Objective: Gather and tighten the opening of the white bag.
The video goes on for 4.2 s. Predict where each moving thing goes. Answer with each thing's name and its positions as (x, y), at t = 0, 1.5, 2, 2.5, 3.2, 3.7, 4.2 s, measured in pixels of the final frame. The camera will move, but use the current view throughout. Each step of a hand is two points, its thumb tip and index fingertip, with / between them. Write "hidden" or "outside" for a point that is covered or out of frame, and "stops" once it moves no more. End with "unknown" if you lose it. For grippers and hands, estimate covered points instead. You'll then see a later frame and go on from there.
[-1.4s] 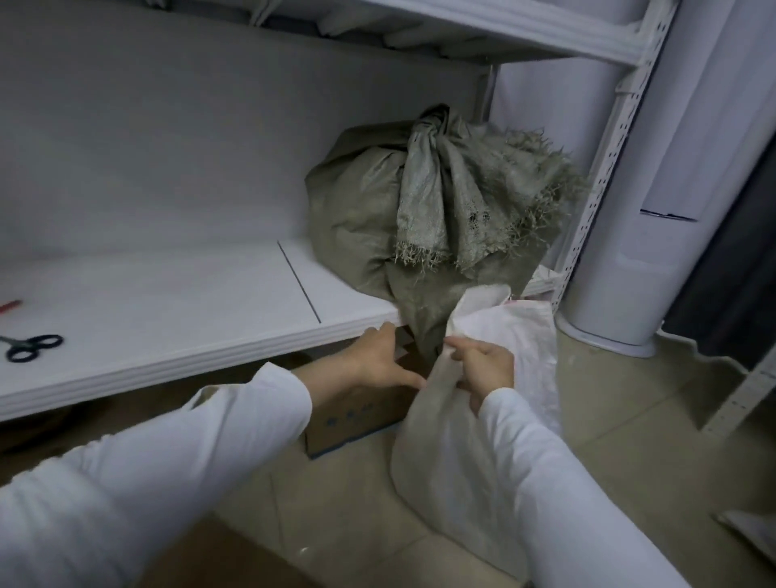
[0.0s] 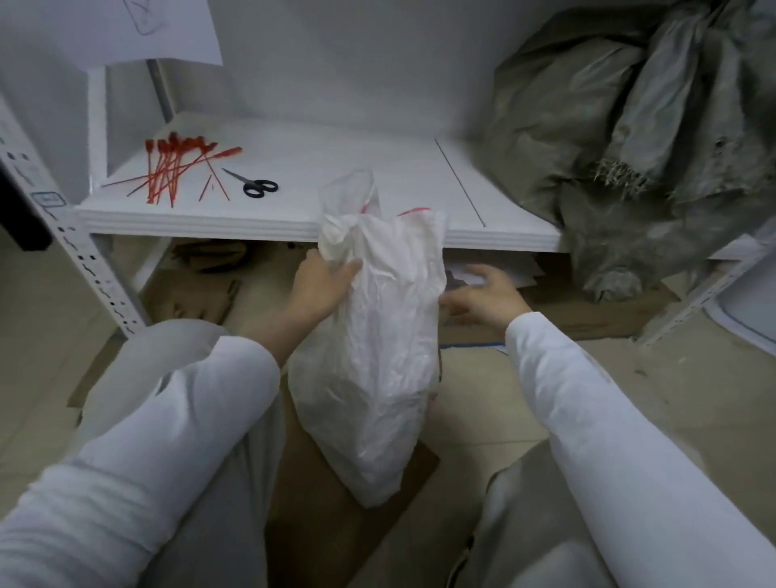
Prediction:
white woven bag with pink print: (370, 352) (347, 351) (384, 365) (385, 327) (390, 351) (370, 392) (369, 389)
left hand: (358, 259)/(336, 261) (369, 293)/(370, 263) (352, 311)/(366, 285) (343, 291)/(334, 279) (342, 290)/(337, 293) (415, 356)/(402, 309) (371, 326)/(367, 314)
right hand: (439, 302)/(461, 272) (449, 265)/(458, 253) (468, 286)/(480, 277) (451, 275)/(456, 269) (454, 276)/(453, 273) (385, 307)/(381, 319) (414, 326)/(415, 299)

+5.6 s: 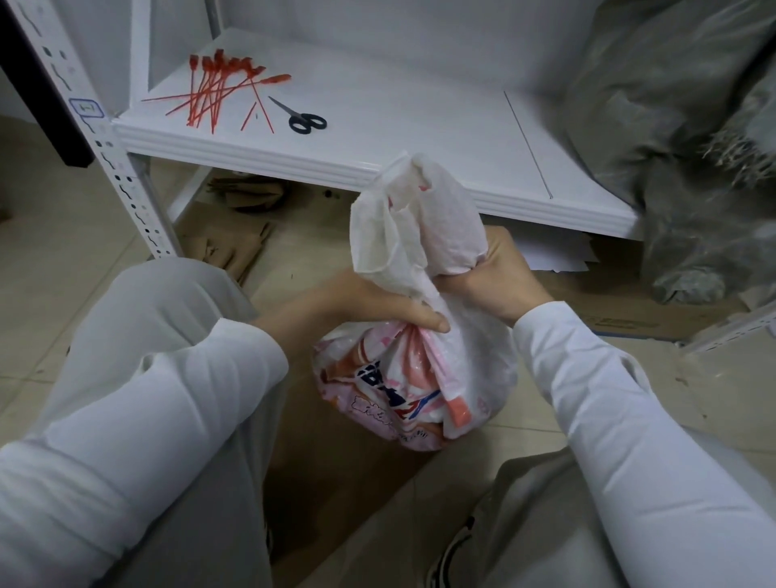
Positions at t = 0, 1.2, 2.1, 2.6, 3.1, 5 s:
white woven bag with pink print: (415, 346) (400, 328) (392, 348) (408, 349) (407, 367) hidden
left hand: (448, 324)/(438, 288) (423, 246)/(388, 245) (425, 259)/(400, 266) (435, 265)/(410, 261) (405, 254)/(384, 256) unknown
right hand: (432, 278)/(450, 273) (370, 338)/(441, 255) (416, 301)/(427, 297) (435, 304)/(421, 293) (429, 282)/(446, 271) unknown

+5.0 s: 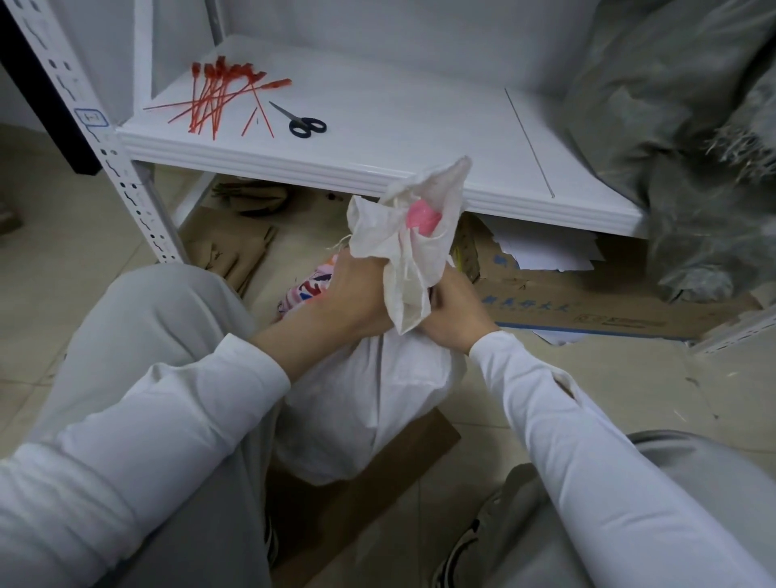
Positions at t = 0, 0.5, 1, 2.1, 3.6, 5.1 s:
white woven bag with pink print: hidden (393, 372) (405, 379) (404, 364) (386, 391) (399, 412)

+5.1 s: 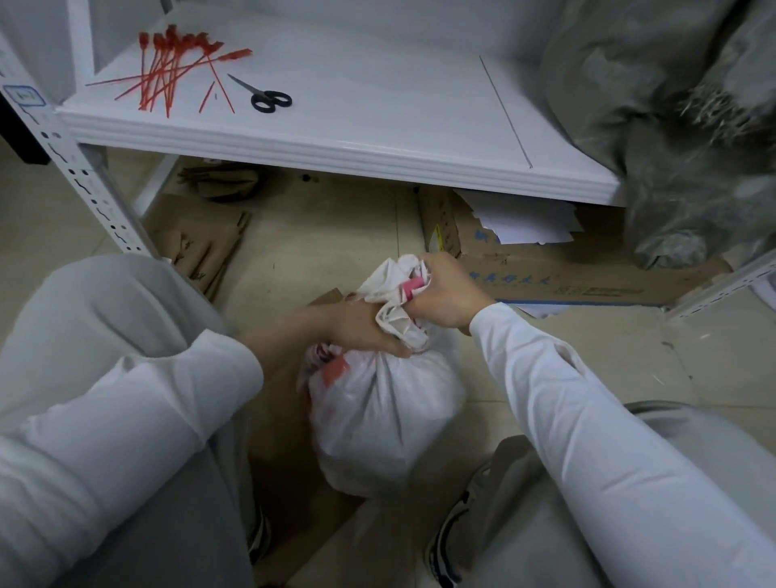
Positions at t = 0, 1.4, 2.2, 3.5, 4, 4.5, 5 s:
white woven bag with pink print: (382, 394) (386, 397) (373, 385) (388, 338) (352, 366) (395, 372) (388, 358)
left hand: (416, 350)/(421, 326) (376, 338)/(365, 319) (408, 301)/(369, 308) (381, 249)/(367, 271) (399, 256)/(364, 275) (391, 270)/(350, 291) (354, 260)/(351, 289)
right hand: (397, 309)/(408, 301) (383, 295)/(398, 296) (402, 266)/(408, 259) (341, 324)/(424, 269) (376, 313)/(380, 288) (395, 308)/(384, 308) (371, 302)/(397, 286)

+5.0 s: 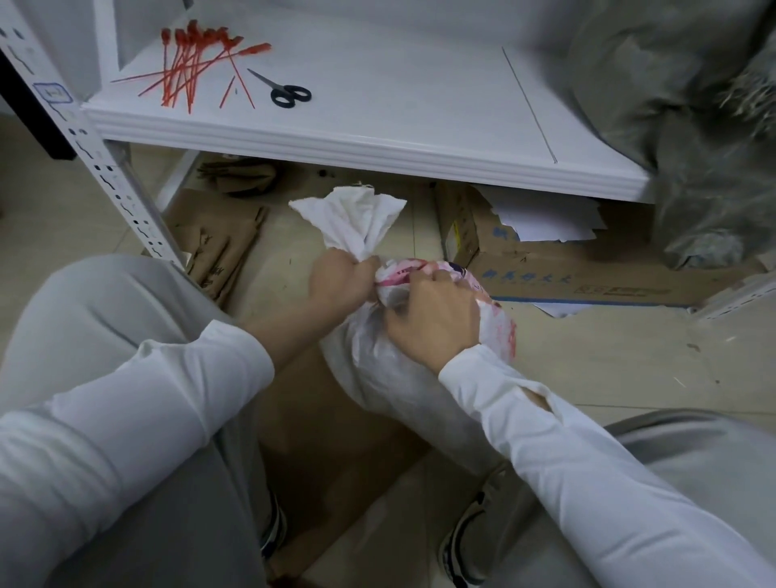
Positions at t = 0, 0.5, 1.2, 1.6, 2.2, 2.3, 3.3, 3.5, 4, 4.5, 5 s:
white woven bag with pink print: (406, 358) (411, 304) (379, 331) (380, 348) (384, 381) (386, 386) (381, 385) (382, 387) (384, 385) (386, 383) (391, 374)
left hand: (374, 257)/(369, 287) (387, 268)/(393, 303) (408, 275)/(383, 298) (411, 289)/(388, 292) (399, 317)/(382, 338) (407, 317)/(384, 329) (405, 328)/(409, 309) (417, 338)/(424, 307) (416, 344)/(413, 325) (418, 346)/(405, 311) (427, 335)/(389, 304)
right hand: (390, 300)/(417, 285) (384, 305)/(423, 268) (397, 311)/(403, 285) (407, 313)/(409, 298) (404, 350)/(400, 318) (408, 346)/(399, 320) (409, 351)/(415, 312) (408, 356)/(417, 316) (399, 336)/(399, 288) (409, 304)/(420, 292) (398, 275)/(398, 286)

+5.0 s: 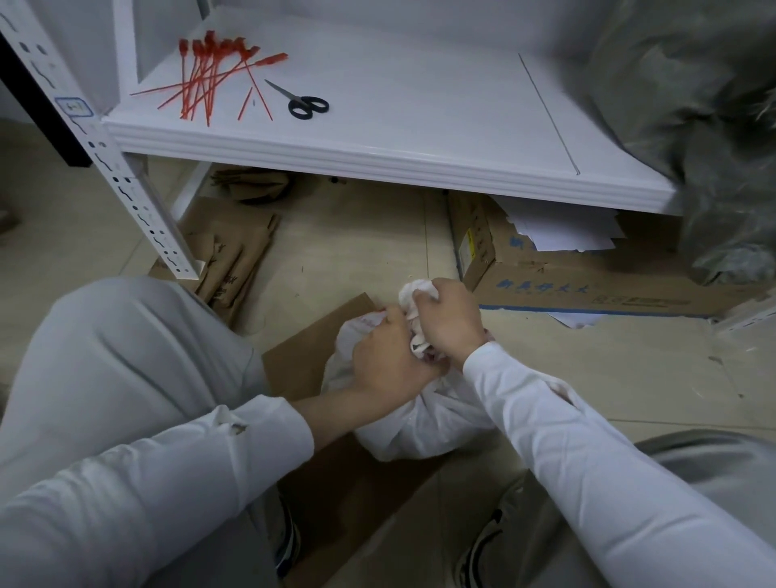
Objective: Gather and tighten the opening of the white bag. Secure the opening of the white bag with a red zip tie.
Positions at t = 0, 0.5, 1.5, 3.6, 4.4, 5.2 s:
white woven bag with pink print: (412, 394) (419, 403) (332, 330) (275, 260) (299, 273) (379, 339)
red zip tie: (255, 84) (255, 84) (255, 84) (260, 74) (275, 16) (402, 208)
left hand: (450, 354)/(410, 321) (390, 309)/(387, 307) (354, 248)/(352, 268) (250, 179)/(255, 179) (278, 180)/(287, 187) (379, 212)/(378, 226)
right hand: (420, 291)/(419, 303) (395, 294)/(400, 282) (357, 295)/(342, 271) (273, 89)/(280, 90) (323, 62)/(312, 77) (482, 249)/(469, 249)

